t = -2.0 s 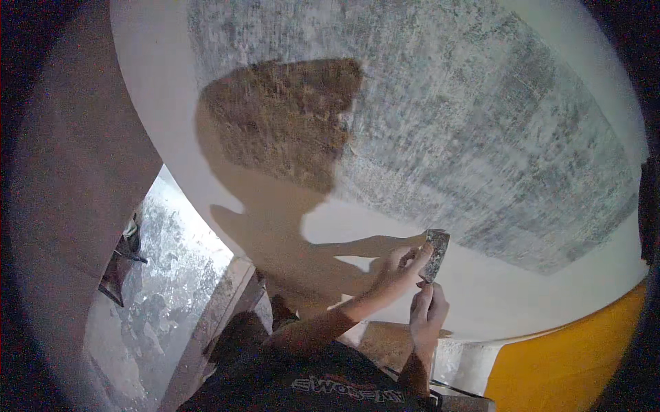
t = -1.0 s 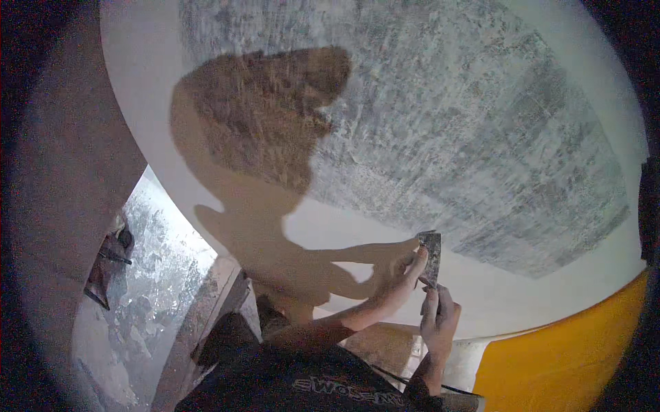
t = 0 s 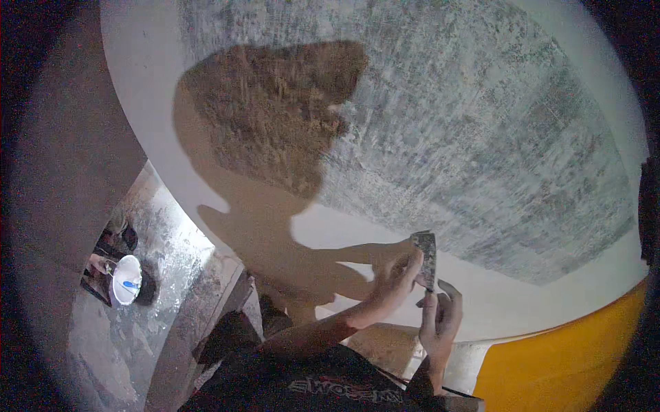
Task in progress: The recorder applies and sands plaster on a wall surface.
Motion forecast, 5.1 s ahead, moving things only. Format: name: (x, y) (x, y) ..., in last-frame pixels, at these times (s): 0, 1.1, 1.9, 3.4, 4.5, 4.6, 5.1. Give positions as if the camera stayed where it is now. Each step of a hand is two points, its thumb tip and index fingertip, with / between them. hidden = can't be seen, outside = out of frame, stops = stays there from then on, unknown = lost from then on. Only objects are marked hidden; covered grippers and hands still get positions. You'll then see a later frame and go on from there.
metal putty knife: (426, 268) (393, 258) (412, 258) (396, 251) (393, 285) (395, 287) (374, 285)
left hand: (415, 254)/(414, 275) (380, 241)/(383, 261) (400, 242)/(400, 265) (387, 238)/(390, 257) (383, 290)/(380, 284) (379, 288)/(377, 282) (334, 297)/(336, 291)
right hand: (433, 293)/(433, 284) (396, 287)/(397, 287) (412, 290)/(414, 294) (404, 284)/(408, 288) (412, 313)/(394, 304) (412, 316)/(393, 305) (391, 318)/(373, 305)

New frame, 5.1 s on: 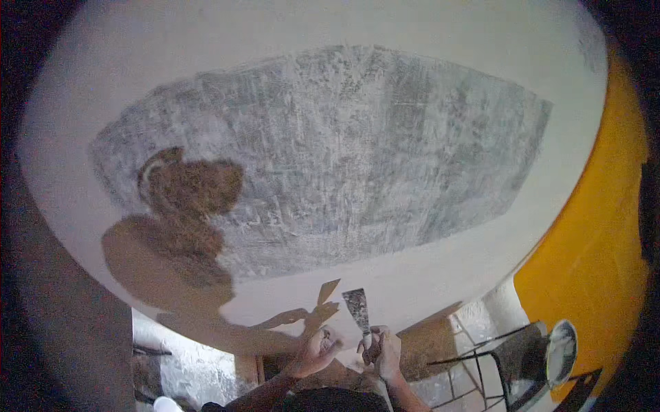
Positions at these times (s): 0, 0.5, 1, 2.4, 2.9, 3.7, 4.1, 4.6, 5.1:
metal putty knife: (360, 316) (368, 321) (401, 338) (524, 334) (535, 308) (484, 282) (501, 251) (506, 244) (513, 260)
left hand: (337, 343)/(336, 337) (354, 328)/(354, 324) (358, 332)/(359, 311) (525, 339)/(520, 340) (540, 314)/(536, 316) (499, 291)/(486, 282) (388, 194)/(370, 180) (421, 234)/(423, 211) (495, 265)/(493, 257)
right hand: (389, 332)/(370, 330) (375, 342)/(364, 342) (397, 353)/(395, 350) (526, 343)/(527, 344) (528, 320)/(527, 323) (489, 295)/(490, 288) (500, 269)/(500, 265) (509, 258)/(500, 255) (518, 271)/(508, 272)

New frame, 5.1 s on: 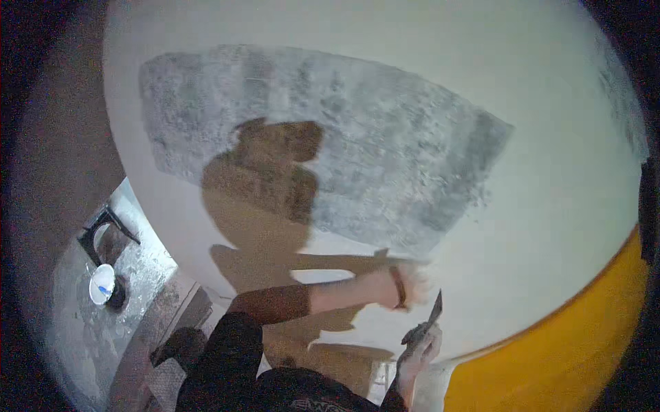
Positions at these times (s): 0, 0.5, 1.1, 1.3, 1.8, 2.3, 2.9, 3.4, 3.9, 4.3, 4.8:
metal putty knife: (432, 315) (405, 370) hidden hidden hidden hidden hidden hidden hidden hidden hidden
sandpaper piece: hidden hidden hidden hidden (389, 367) (454, 227) (248, 89) (313, 109) (474, 170) (361, 224) (397, 165)
left hand: (407, 309)/(413, 299) (378, 383)/(396, 386) outside outside (403, 359)/(399, 356) (290, 293)/(291, 283) (194, 170)/(183, 149) (217, 127)/(206, 116) (244, 148)/(223, 118) (262, 155)/(249, 122) (261, 158)/(248, 125)
right hand: (431, 333)/(420, 329) (398, 386)/(404, 387) outside outside (404, 372)/(395, 363) (449, 232)/(475, 214) (230, 125)/(241, 88) (318, 136)/(330, 101) (411, 182)/(455, 188) (350, 221)/(395, 214) (360, 174)/(397, 155)

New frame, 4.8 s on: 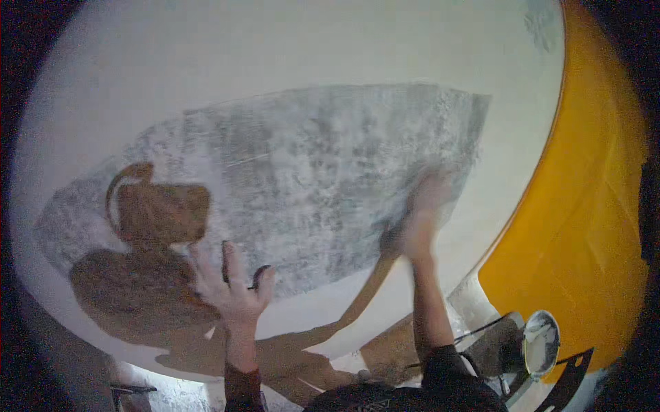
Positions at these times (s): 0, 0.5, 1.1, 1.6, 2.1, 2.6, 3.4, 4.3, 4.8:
sandpaper piece: (427, 191) (474, 144) (184, 262) (171, 288) (123, 281) (134, 304) (183, 322) (203, 291) (160, 246)
left hand: (265, 268)/(222, 242) (297, 306)/(275, 272) (219, 305)/(197, 275) (198, 301)/(172, 265) (179, 312)/(143, 281) (185, 322)/(149, 295) (214, 341)/(200, 308) (251, 314)/(250, 290) (155, 283)/(123, 257)
right hand: (393, 218)/(417, 179) (459, 139)/(474, 119) (233, 295)/(206, 284) (317, 260)/(322, 238) (319, 241)/(327, 221) (347, 219)/(345, 218) (302, 248)/(307, 223) (214, 334)/(191, 306) (171, 287)/(131, 260)

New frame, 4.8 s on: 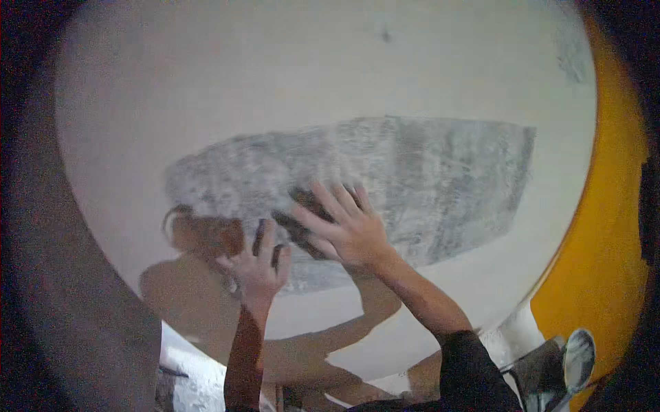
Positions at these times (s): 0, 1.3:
sandpaper piece: (322, 208) (373, 202)
left hand: (284, 248)/(263, 221) (268, 262)/(236, 239)
right hand: (315, 243)/(298, 213) (372, 223)/(371, 182)

